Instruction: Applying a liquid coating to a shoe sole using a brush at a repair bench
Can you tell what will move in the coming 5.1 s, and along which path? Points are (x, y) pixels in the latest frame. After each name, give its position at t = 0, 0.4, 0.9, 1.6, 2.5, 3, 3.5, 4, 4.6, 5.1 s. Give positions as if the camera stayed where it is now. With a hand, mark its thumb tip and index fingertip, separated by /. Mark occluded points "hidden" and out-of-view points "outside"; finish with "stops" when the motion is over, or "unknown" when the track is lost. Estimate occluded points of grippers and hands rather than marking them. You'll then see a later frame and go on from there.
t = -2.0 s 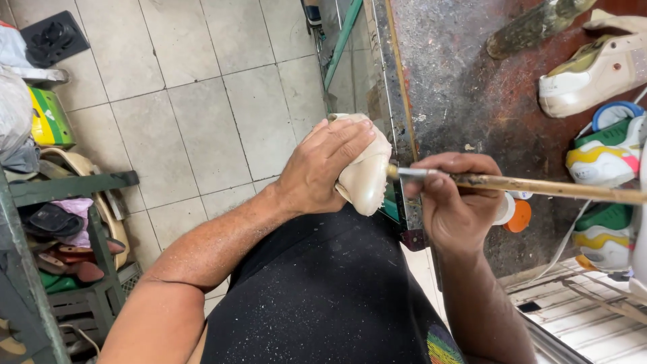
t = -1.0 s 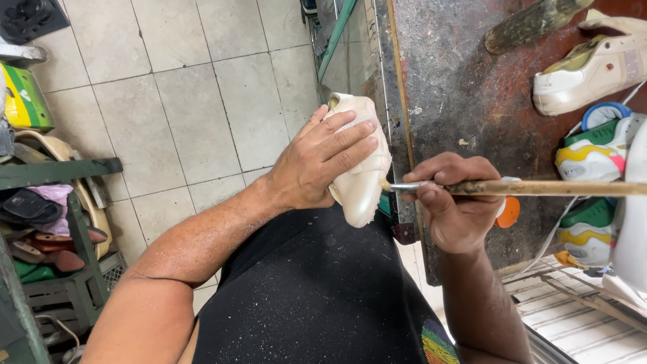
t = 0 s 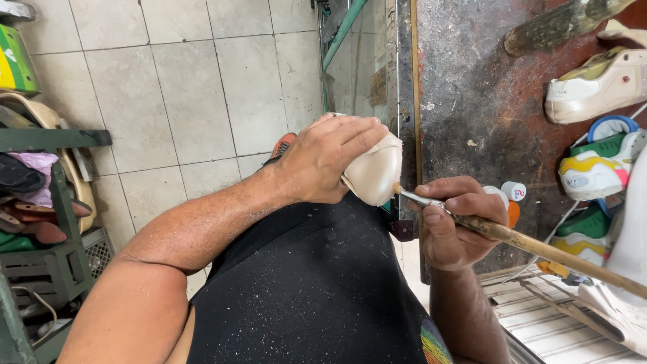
cream sneaker upper without sole: (371, 164) (372, 168) (372, 166) (372, 162) (371, 147) (369, 145) (367, 145) (369, 152) (367, 157) (367, 162)
long wooden-handled brush: (524, 242) (522, 275) (533, 260) (527, 242) (534, 236) (536, 226) (533, 226) (532, 193) (524, 179) (515, 206)
left hand: (344, 170)/(391, 129) (338, 175)/(387, 133) (339, 173)/(385, 129) (334, 174)/(379, 126) (347, 163)/(378, 111) (345, 159)/(379, 114) (342, 158)/(379, 117) (343, 160)/(385, 130) (345, 159)/(384, 133) (338, 167)/(382, 127)
right hand: (436, 207)/(460, 208) (423, 213)/(442, 220) (425, 202)/(449, 207) (425, 209)/(441, 213) (438, 197)/(461, 200) (438, 190)/(461, 192) (442, 189)/(459, 193) (439, 178)/(455, 176) (437, 180)/(460, 176) (425, 194)/(453, 193)

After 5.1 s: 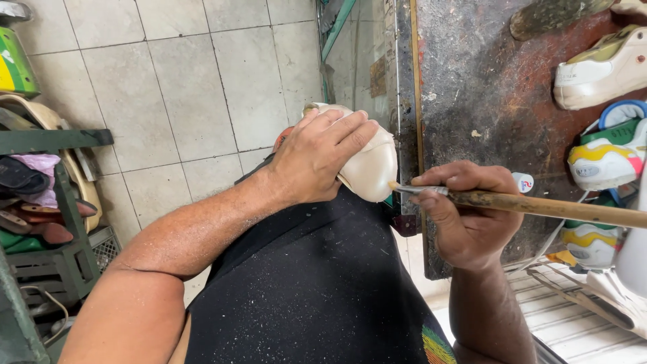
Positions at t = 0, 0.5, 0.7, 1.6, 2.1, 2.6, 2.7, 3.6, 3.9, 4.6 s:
cream sneaker upper without sole: (366, 158) (367, 160) (368, 161) (363, 161) (369, 153) (378, 146) (379, 144) (383, 120) (379, 123) (377, 134)
long wooden-handled brush: (521, 203) (533, 200) (538, 193) (531, 205) (567, 214) (634, 200) (627, 218) (603, 178) (589, 195) (523, 288)
left hand: (336, 163)/(380, 121) (329, 170)/(378, 121) (326, 171)/(378, 122) (316, 172)/(367, 129) (331, 176)/(370, 135) (365, 178)/(386, 129) (369, 174)/(385, 128) (342, 133)/(397, 69) (338, 133)/(391, 74) (335, 156)/(384, 100)
right hand: (425, 191)/(455, 190) (438, 186)/(466, 191) (440, 175)/(474, 171) (424, 183)/(457, 182) (434, 179)/(467, 184) (482, 153)/(522, 167) (462, 166)/(498, 173) (491, 147)/(519, 146) (466, 156)/(500, 158) (417, 197)/(432, 209)

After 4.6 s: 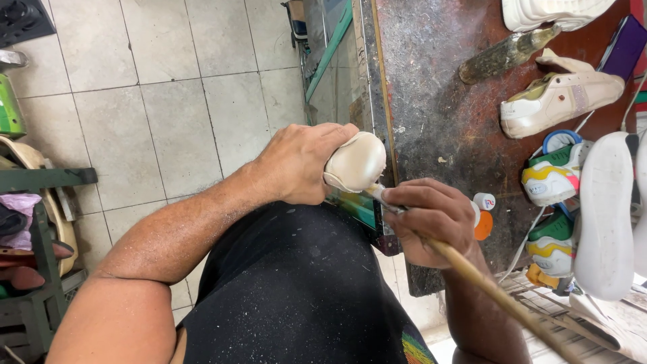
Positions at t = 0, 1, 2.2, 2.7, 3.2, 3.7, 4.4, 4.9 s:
cream sneaker upper without sole: (354, 163) (339, 183) (311, 143) (299, 157) (283, 224) (262, 245) (254, 179) (269, 116)
long wooden-handled brush: (480, 281) (576, 203) (449, 70) (412, 138) (409, 210) (402, 193) (372, 140) (555, 299)
left hand: (319, 183)/(358, 135) (329, 199)/(350, 157) (309, 143)/(330, 124) (303, 161)/(317, 144) (291, 225)/(301, 203) (269, 251)/(275, 224) (259, 173)/(275, 162) (271, 70)/(299, 105)
right hand: (389, 212)/(402, 221) (423, 167)/(450, 166) (343, 88)/(366, 82) (314, 148)/(329, 147) (321, 200)/(336, 198) (317, 197)/(334, 196) (274, 148)/(288, 148) (487, 235)/(495, 228)

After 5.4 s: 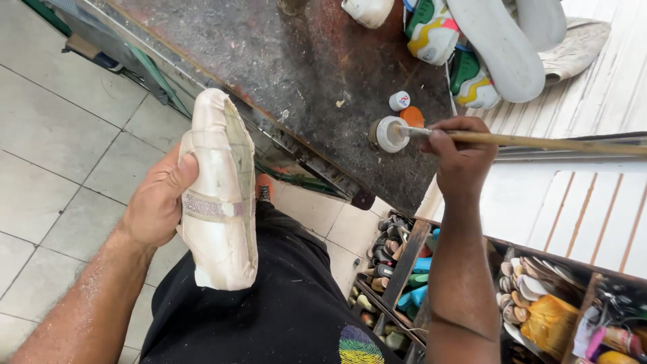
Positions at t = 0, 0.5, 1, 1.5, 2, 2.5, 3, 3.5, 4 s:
cream sneaker upper without sole: (218, 194) (265, 193) (266, 206) (250, 213) (252, 215) (259, 224) (262, 215) (251, 218) (242, 212)
long wooden-handled brush: (526, 142) (489, 159) (456, 137) (437, 158) (422, 239) (458, 148) (457, 125) (422, 147) (411, 218)
left hand: (193, 152)/(219, 137) (263, 172)/(272, 128) (275, 204)/(274, 131) (261, 204)/(260, 134) (257, 207)/(258, 139) (255, 246)/(257, 162) (257, 245)/(261, 162) (257, 230)/(260, 153) (247, 188)/(251, 130)
right hand: (432, 130)/(439, 127) (486, 137)/(475, 142) (370, 149)/(385, 137) (352, 169)/(369, 159) (313, 236)/(328, 235) (367, 171)/(392, 144) (364, 155)/(399, 123) (348, 171)/(383, 139) (309, 207)/(341, 194)

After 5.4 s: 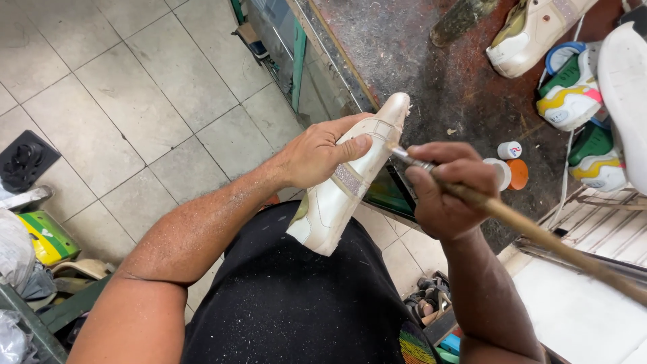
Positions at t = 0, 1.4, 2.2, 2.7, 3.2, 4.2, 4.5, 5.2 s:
cream sneaker upper without sole: (349, 176) (337, 170) (291, 138) outside outside outside outside outside
long wooden-handled brush: (518, 222) (534, 168) (563, 148) outside outside outside outside outside
cream sneaker upper without sole: (534, 30) (534, 30) (534, 30) (534, 30) (534, 30) (564, 3) outside outside
left hand: (374, 131)/(379, 113) (324, 120)/(358, 117) (264, 80)/(311, 87) outside outside outside outside outside
right hand: (410, 165)/(443, 171) (412, 141)/(438, 158) (376, 206)/(388, 191) (570, 231)/(579, 214) (541, 168)/(555, 157) outside outside (563, 113)/(625, 103)

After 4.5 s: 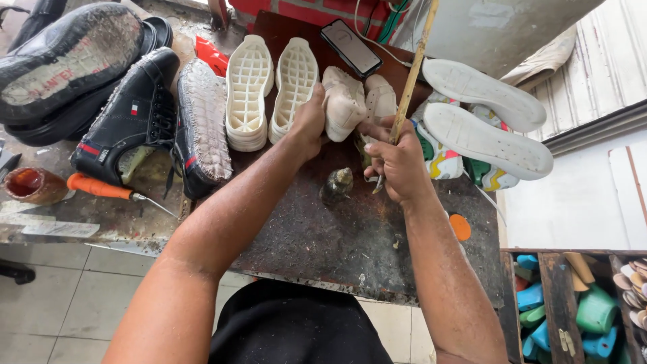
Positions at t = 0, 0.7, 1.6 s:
long wooden-handled brush: (409, 89) (537, 231) (536, 275)
left hand: (326, 74)/(326, 99) (333, 154)/(328, 111) (333, 142)/(309, 78)
right hand: (369, 147)/(384, 126) (465, 246)/(492, 221) (485, 277)/(502, 266)

